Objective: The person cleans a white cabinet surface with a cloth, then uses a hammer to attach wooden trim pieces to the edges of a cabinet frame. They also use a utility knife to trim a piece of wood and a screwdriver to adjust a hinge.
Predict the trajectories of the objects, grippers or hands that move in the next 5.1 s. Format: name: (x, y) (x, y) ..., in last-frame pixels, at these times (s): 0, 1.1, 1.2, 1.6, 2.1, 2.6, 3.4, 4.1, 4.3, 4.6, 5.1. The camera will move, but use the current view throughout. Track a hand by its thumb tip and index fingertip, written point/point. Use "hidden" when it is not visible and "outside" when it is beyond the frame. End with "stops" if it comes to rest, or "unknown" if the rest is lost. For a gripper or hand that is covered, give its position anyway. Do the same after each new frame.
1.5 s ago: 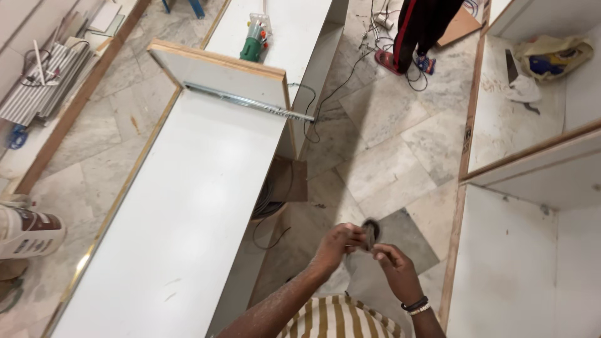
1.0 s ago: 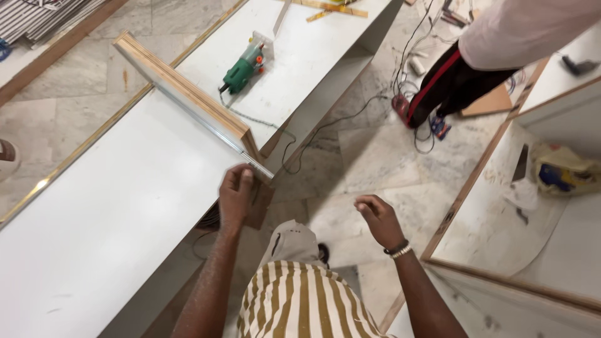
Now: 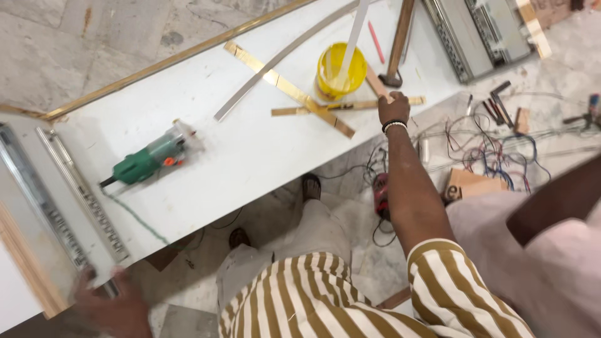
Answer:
wooden-handled hammer: (401, 39) (388, 79) (361, 108) (276, 200) (234, 263) (168, 307) outside outside outside outside outside
short plywood strip with one white face: (376, 84) (376, 84) (376, 84) (367, 84) (443, 27) outside outside outside outside outside outside
left hand: (127, 267)/(97, 267) (349, 197)/(333, 176) (351, 187)/(332, 166) (311, 207)/(307, 216) (248, 286)/(244, 288) outside outside outside outside outside outside
right hand: (381, 97)/(391, 95) (374, 140)/(369, 134) (356, 169)/(352, 160) (366, 92)/(377, 80) (441, 23)/(439, 18) outside outside outside outside outside outside

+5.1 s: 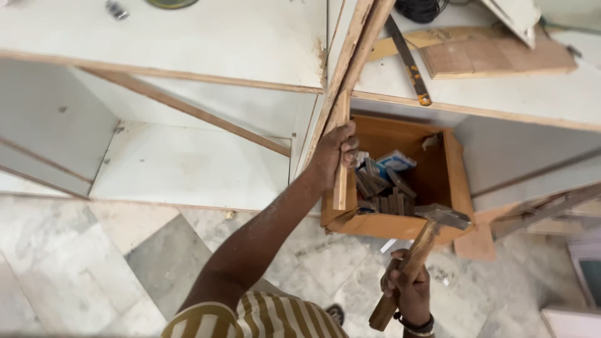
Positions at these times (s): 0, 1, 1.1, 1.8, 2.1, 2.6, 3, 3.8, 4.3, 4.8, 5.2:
wooden-handled hammer: (413, 265) (322, 231) (326, 250) (330, 263) (327, 271) (362, 280) (369, 259) (368, 273) (347, 239) (363, 276) (362, 276)
short plywood strip with one white face: (343, 150) (322, 144) (324, 143) (325, 143) (327, 144) (341, 138) (353, 132) (350, 138) (351, 141) (345, 146) (342, 149)
left hand: (351, 123)/(347, 138) (351, 109)/(346, 124) (352, 109)/(347, 124) (349, 107)/(346, 119) (350, 110)/(344, 124) (355, 112)/(356, 119) (359, 112)/(357, 124) (356, 111)/(353, 123) (355, 110)/(355, 123) (350, 107)/(357, 112) (353, 113)/(353, 123)
right hand: (393, 270)/(392, 254) (306, 230)/(305, 232) (308, 238)/(306, 239) (318, 261)/(314, 248) (317, 260)/(327, 254) (351, 271)/(371, 257) (358, 243)/(370, 233) (350, 238)/(356, 231) (347, 231)/(352, 227) (354, 261)/(358, 256) (355, 260)/(357, 256)

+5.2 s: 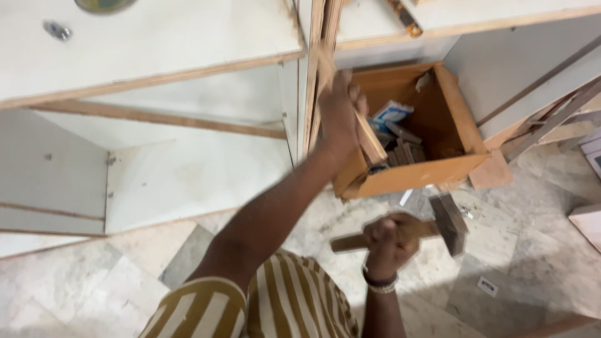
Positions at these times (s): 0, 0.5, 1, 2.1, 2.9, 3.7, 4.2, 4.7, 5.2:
wooden-handled hammer: (399, 234) (398, 257) (375, 227) (470, 98) (436, 217) (405, 208) (417, 237) (380, 241) (351, 200)
short plywood strip with one white face: (351, 105) (335, 120) (328, 136) (387, 76) (374, 94) (366, 92) (351, 100) (343, 105) (348, 93)
left hand: (347, 70)/(349, 81) (340, 120)/(339, 118) (331, 118)/(331, 124) (371, 55)/(385, 68) (366, 62)/(371, 71) (363, 63)/(365, 71) (354, 67)/(359, 71) (349, 69)/(347, 82) (352, 61)/(348, 75)
right hand: (387, 220)/(389, 216) (397, 237)/(397, 232) (367, 211)/(366, 206) (428, 101)/(449, 104) (447, 214)/(434, 194) (428, 196)/(414, 186) (408, 224)/(405, 217) (385, 235)/(383, 222) (353, 205)/(352, 201)

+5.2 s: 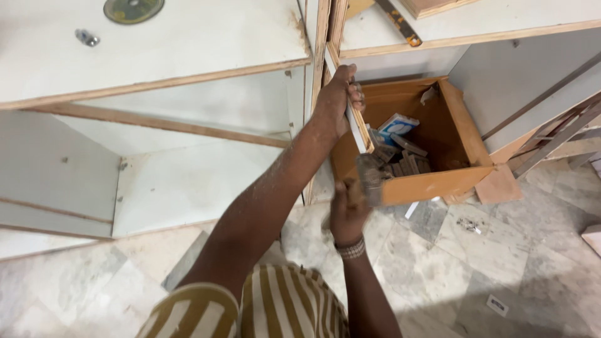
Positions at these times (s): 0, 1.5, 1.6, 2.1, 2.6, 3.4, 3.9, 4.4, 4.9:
wooden-handled hammer: (351, 199) (406, 228) (411, 208) (442, 118) (459, 122) (439, 110) (453, 122) (418, 197) (428, 217)
short plywood strip with one white face: (349, 99) (378, 91) (383, 85) (381, 82) (380, 90) (380, 86) (382, 85) (377, 93) (373, 97)
left hand: (354, 68)/(350, 81) (359, 58)/(379, 83) (358, 55)/(381, 76) (367, 53)/(377, 66) (354, 55)/(371, 65) (318, 58)/(354, 60) (335, 69)/(376, 80) (335, 67)/(369, 88) (330, 68)/(362, 89)
right hand: (353, 203)/(351, 200) (411, 209)/(411, 204) (415, 190)/(420, 178) (428, 107)/(431, 100) (438, 113)/(425, 111) (418, 97)/(411, 99) (456, 93)/(447, 95) (469, 178)/(434, 173) (459, 216)/(435, 191)

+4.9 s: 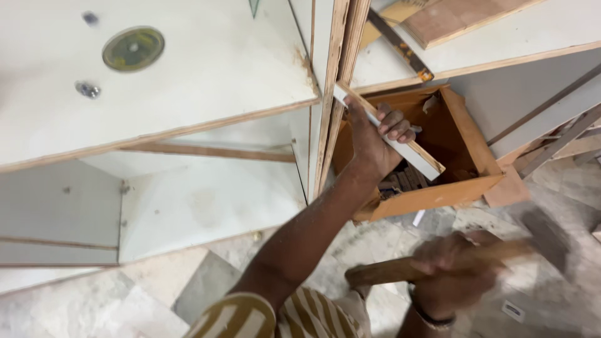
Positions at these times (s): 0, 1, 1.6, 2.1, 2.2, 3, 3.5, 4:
wooden-handled hammer: (455, 260) (430, 266) (381, 253) (363, 249) (366, 247) (416, 295) (376, 237) (402, 272)
short plywood strip with one white face: (389, 131) (379, 136) (375, 146) (369, 140) (368, 138) (364, 144) (365, 140) (367, 147)
left hand: (340, 102)/(376, 124) (338, 99)/(365, 127) (340, 100)/(365, 127) (335, 98)/(359, 125) (334, 99)/(358, 126) (333, 99)/(353, 129) stops
right hand: (488, 259)/(462, 233) (459, 275)/(438, 245) (417, 246)/(392, 230) (393, 249)/(364, 227) (397, 248)/(366, 227) (433, 319)/(416, 285) (424, 251)/(394, 229) (405, 259)/(383, 250)

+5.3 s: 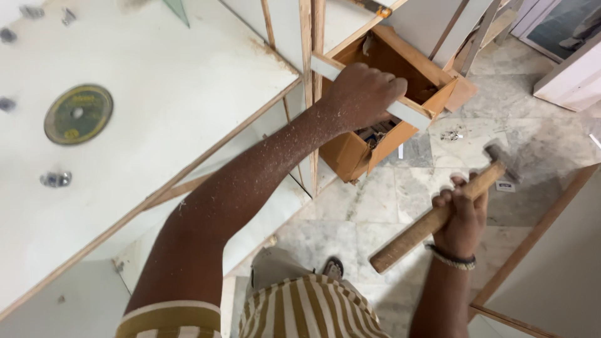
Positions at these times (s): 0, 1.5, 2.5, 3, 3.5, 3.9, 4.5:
wooden-handled hammer: (441, 214) (485, 240) (487, 220) (441, 203) (449, 180) (454, 128) (451, 112)
short plywood strip with one white face: (371, 91) (372, 92) (367, 91) (366, 90) (354, 108) (348, 94) (368, 90)
left hand: (395, 114)/(385, 95) (398, 106)/(385, 91) (390, 109)/(377, 90) (387, 104)/(376, 91) (386, 104)/(361, 112) (369, 89)/(357, 98) (377, 80)/(363, 77)
right hand: (461, 192)/(472, 176) (469, 244)/(465, 239) (456, 232)/(447, 220) (407, 218)/(405, 213) (420, 192)/(418, 188) (432, 146)/(429, 142) (447, 132)/(441, 130)

